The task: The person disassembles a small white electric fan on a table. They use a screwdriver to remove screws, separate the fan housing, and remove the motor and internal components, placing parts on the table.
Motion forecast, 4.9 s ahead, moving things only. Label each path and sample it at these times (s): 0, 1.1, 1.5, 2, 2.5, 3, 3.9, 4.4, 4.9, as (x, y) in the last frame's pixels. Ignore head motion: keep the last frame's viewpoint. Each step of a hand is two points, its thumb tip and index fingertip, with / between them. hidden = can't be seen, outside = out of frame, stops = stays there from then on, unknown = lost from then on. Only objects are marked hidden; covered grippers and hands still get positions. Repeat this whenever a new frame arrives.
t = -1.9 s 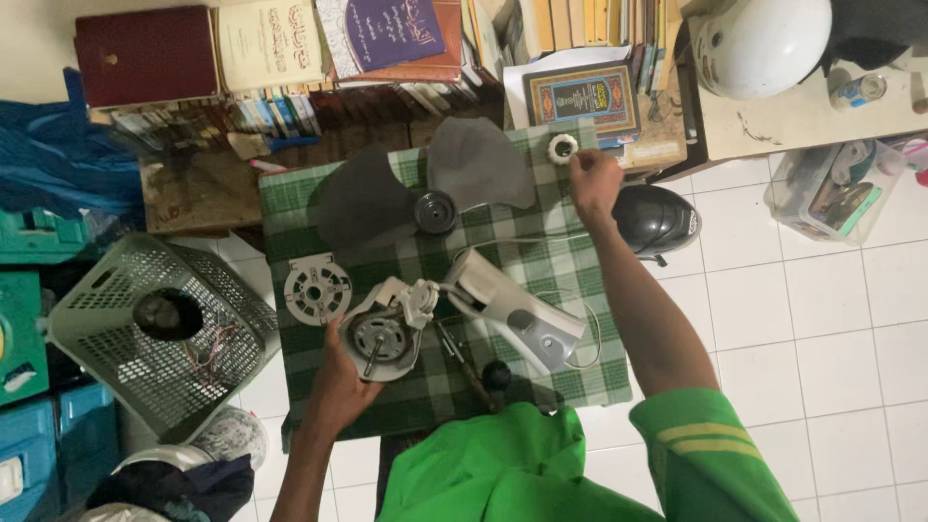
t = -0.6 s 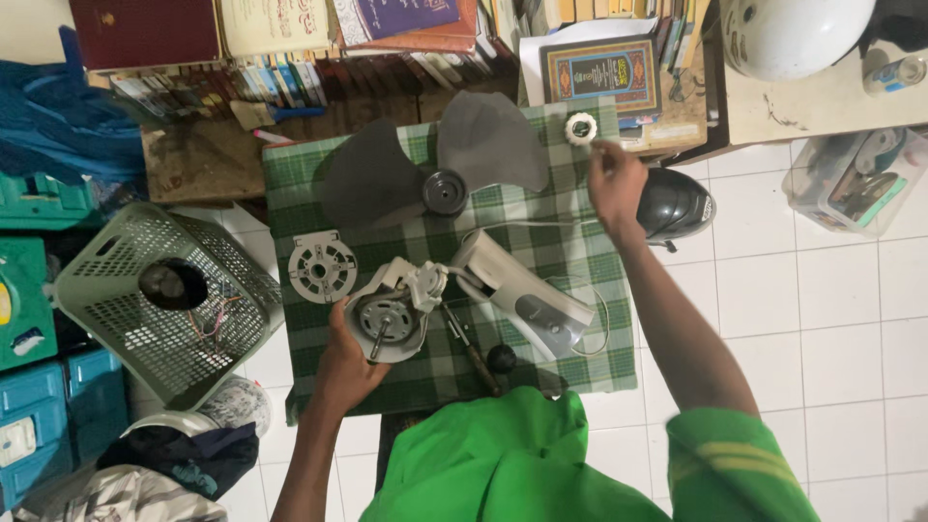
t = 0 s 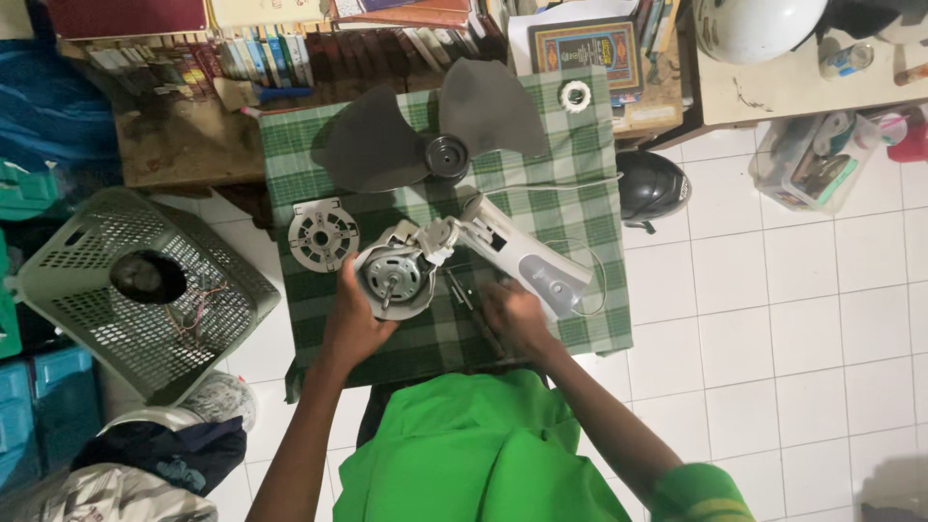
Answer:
white vented motor cover: (396, 276) (395, 275) (395, 274) (398, 270) (402, 267) (402, 271) (401, 262) (398, 255) (403, 250)
metal fan motor with shaft: (393, 278) (393, 278) (393, 277) (398, 273) (401, 269) (401, 274) (399, 265) (397, 258) (402, 253)
left hand: (400, 315)/(354, 251) (402, 316)/(354, 253) (404, 314)/(352, 247) (407, 313)/(356, 247) (412, 306)/(360, 244) (412, 309)/(361, 247) (409, 300)/(359, 233) (410, 296)/(359, 228) (410, 295)/(363, 225)
right hand: (495, 308)/(485, 290) (506, 296)/(505, 283) (590, 132)/(594, 134) (593, 95)/(593, 99) (520, 268)/(524, 274) (475, 295)/(476, 283) (589, 105)/(594, 105) (588, 95)/(594, 86) (519, 258)/(523, 263)

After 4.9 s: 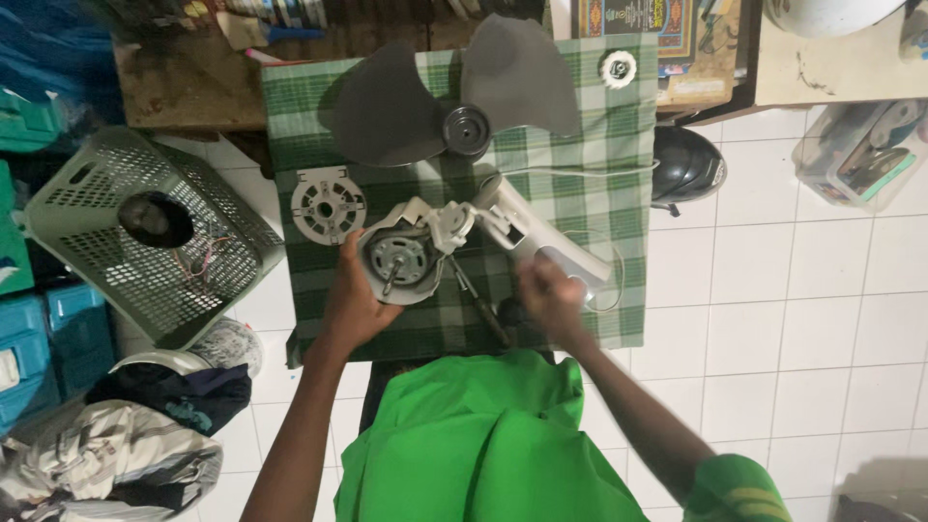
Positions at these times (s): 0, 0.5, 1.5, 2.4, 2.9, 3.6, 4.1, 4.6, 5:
white vented motor cover: (399, 257) (393, 271) (397, 267) (403, 263) (401, 263) (405, 268) (406, 286) (424, 273) (429, 274)
metal fan motor with shaft: (397, 260) (391, 272) (395, 270) (401, 266) (401, 268) (402, 271) (403, 287) (418, 285) (426, 289)
long thin metal screws: (458, 278) (456, 279) (628, 190) (641, 78) (634, 74) (649, 79) hidden hidden hidden
left hand: (405, 302)/(356, 230) (402, 309)/(353, 241) (400, 313)/(353, 239) (409, 307)/(357, 235) (409, 306)/(357, 236) (418, 305)/(365, 238) (423, 315)/(374, 253) (362, 263)/(419, 270) (386, 260)/(434, 256)
right hand: (522, 266)/(527, 271) (456, 302)/(468, 291) (617, 184)/(624, 184) (638, 85)/(646, 95) (626, 86)/(636, 91) (569, 288)/(564, 288) (468, 264)/(479, 252) (457, 250)/(470, 256) (468, 256)/(479, 267)

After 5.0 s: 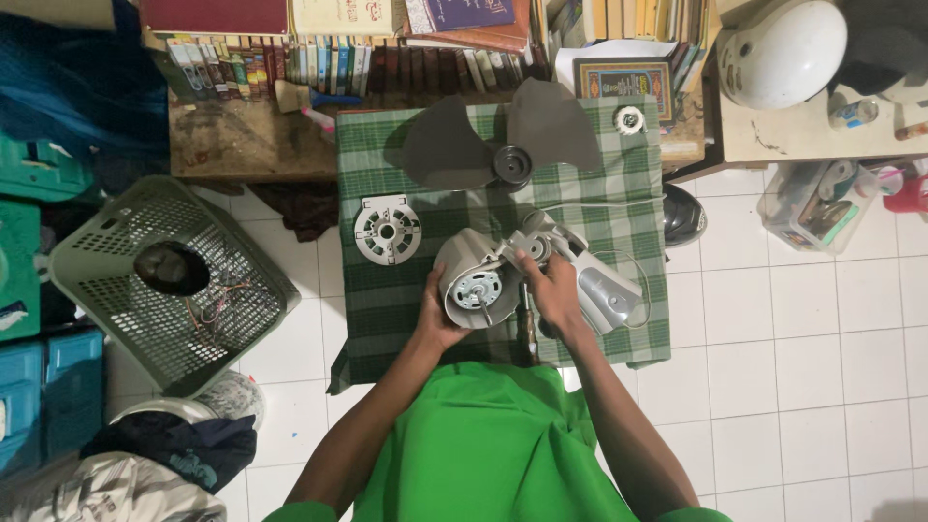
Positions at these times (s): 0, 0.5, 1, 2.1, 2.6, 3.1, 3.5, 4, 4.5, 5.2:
white vented motor cover: (476, 278) (455, 268) (457, 281) (417, 269) (361, 268) (372, 269) (339, 221) (329, 151) (354, 138) (359, 143)
metal fan motor with shaft: (476, 289) (471, 291) hidden (476, 313) (466, 298) (472, 298) stops
left hand: (438, 263)/(479, 264) (429, 268)/(448, 261) (451, 310)/(431, 258) (398, 303)/(382, 262) (317, 287)/(344, 256) (320, 278)/(358, 249) (304, 235)/(322, 209) (364, 159)/(281, 162) (393, 159)/(318, 150) (429, 286)/(384, 259)
right hand: (521, 253)/(525, 267) (527, 258)/(521, 267) (522, 250)/(486, 257) (522, 273)/(497, 270) (526, 282)/(510, 275) (512, 284)/(522, 279) (507, 288)/(522, 282) stops

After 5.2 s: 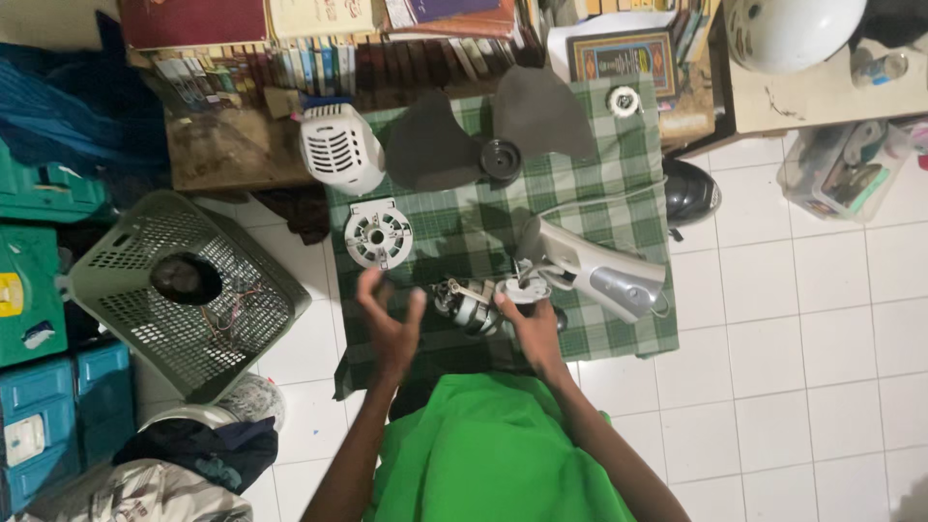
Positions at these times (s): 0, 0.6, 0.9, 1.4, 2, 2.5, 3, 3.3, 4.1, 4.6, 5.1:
metal fan motor with shaft: (468, 306) (464, 308) (466, 304) (486, 315) (482, 326) (479, 326) (473, 318) (471, 316) (480, 300) (519, 296) (548, 278)
left hand: (420, 295)/(373, 271) (485, 342)/(434, 277) (482, 335)/(444, 269) (480, 321)/(466, 279) (456, 299)/(489, 312) (453, 295)/(488, 310) (444, 284)/(485, 315) (442, 283)/(489, 287) (433, 286)/(485, 290) (456, 281)/(509, 282) (504, 293)/(525, 274)
right hand: (501, 298)/(517, 284) (512, 340)/(508, 326) (509, 342)/(504, 331) (520, 335)/(508, 341) (545, 332)/(539, 319) (515, 341)/(505, 329) (519, 357)/(506, 343) (516, 367)/(502, 342) (527, 348)/(517, 329) (567, 344)/(549, 327) (607, 326)/(569, 323)

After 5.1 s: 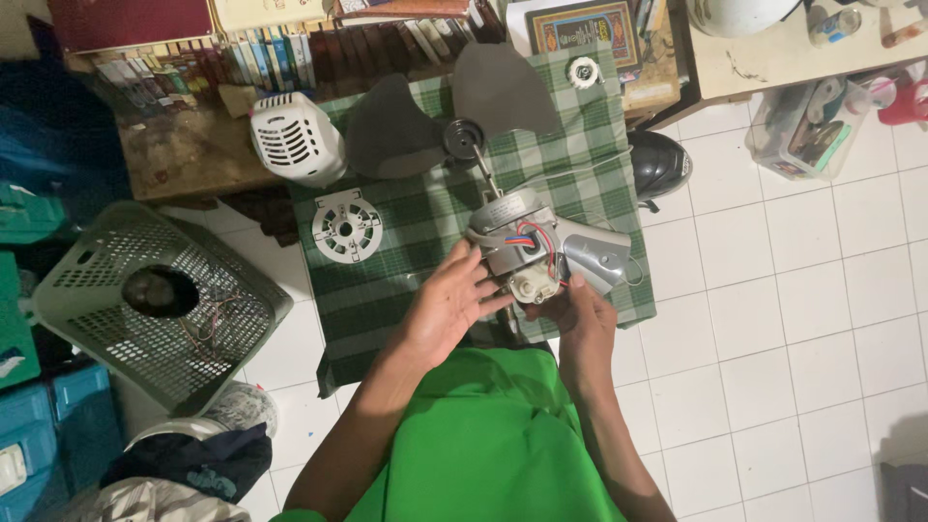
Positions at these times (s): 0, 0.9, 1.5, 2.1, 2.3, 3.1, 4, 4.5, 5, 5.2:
metal fan motor with shaft: (516, 236) (480, 256) (446, 268) (438, 269) (442, 271) (449, 272) (431, 262) (431, 259) (446, 277) (451, 283)
brown-handled screwdriver: hidden hidden (504, 292) (526, 329) (526, 326) (516, 326) (523, 318) (512, 315) (488, 301) (486, 285)
left hand: (472, 252)/(494, 235) (470, 263)/(471, 251) (410, 258)/(446, 259) (404, 261)/(448, 255) (414, 262)/(455, 262) (428, 251)/(450, 256) (451, 287)/(411, 246) (448, 288)/(407, 240) (468, 300)/(423, 252) (473, 302)/(425, 258)
right hand: (579, 278)/(542, 281) (527, 305)/(514, 293) (498, 326)/(517, 304) (526, 360)/(529, 338) (522, 359)/(521, 340) (518, 355)/(512, 351) (527, 349)/(533, 332) (517, 343)/(524, 333) (489, 321)/(487, 315) (472, 308)/(476, 289)

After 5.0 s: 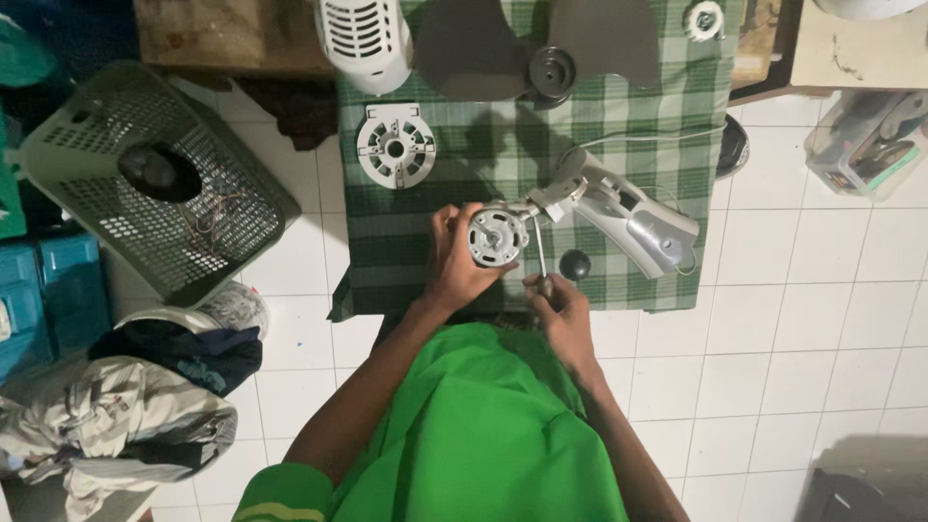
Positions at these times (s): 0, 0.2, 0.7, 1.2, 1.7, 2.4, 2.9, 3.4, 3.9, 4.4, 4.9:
metal fan motor with shaft: (494, 238) (499, 245) (495, 249) (490, 254) (482, 254) (477, 258) (479, 255) stops
brown-handled screwdriver: (544, 277) (552, 261) (522, 268) (519, 285) (499, 283) (502, 275) (477, 280) (532, 258) (506, 269) (481, 278) (481, 276)
left hand: (512, 266)/(477, 207) (516, 270)/(477, 213) (505, 264)/(472, 219) (505, 277)/(469, 223) (497, 278)/(457, 227) (494, 279)/(454, 230) (480, 279)/(458, 230) (493, 280)/(458, 229) stops
right hand: (531, 294)/(528, 286) (519, 278)/(525, 257) (494, 271)/(500, 254) (519, 304)/(523, 273) (514, 320)/(506, 284) (507, 308)/(503, 266) (492, 321)/(484, 279) (527, 292)/(537, 250) (508, 302)/(505, 261) (495, 317)/(489, 276) (491, 317)/(486, 272)

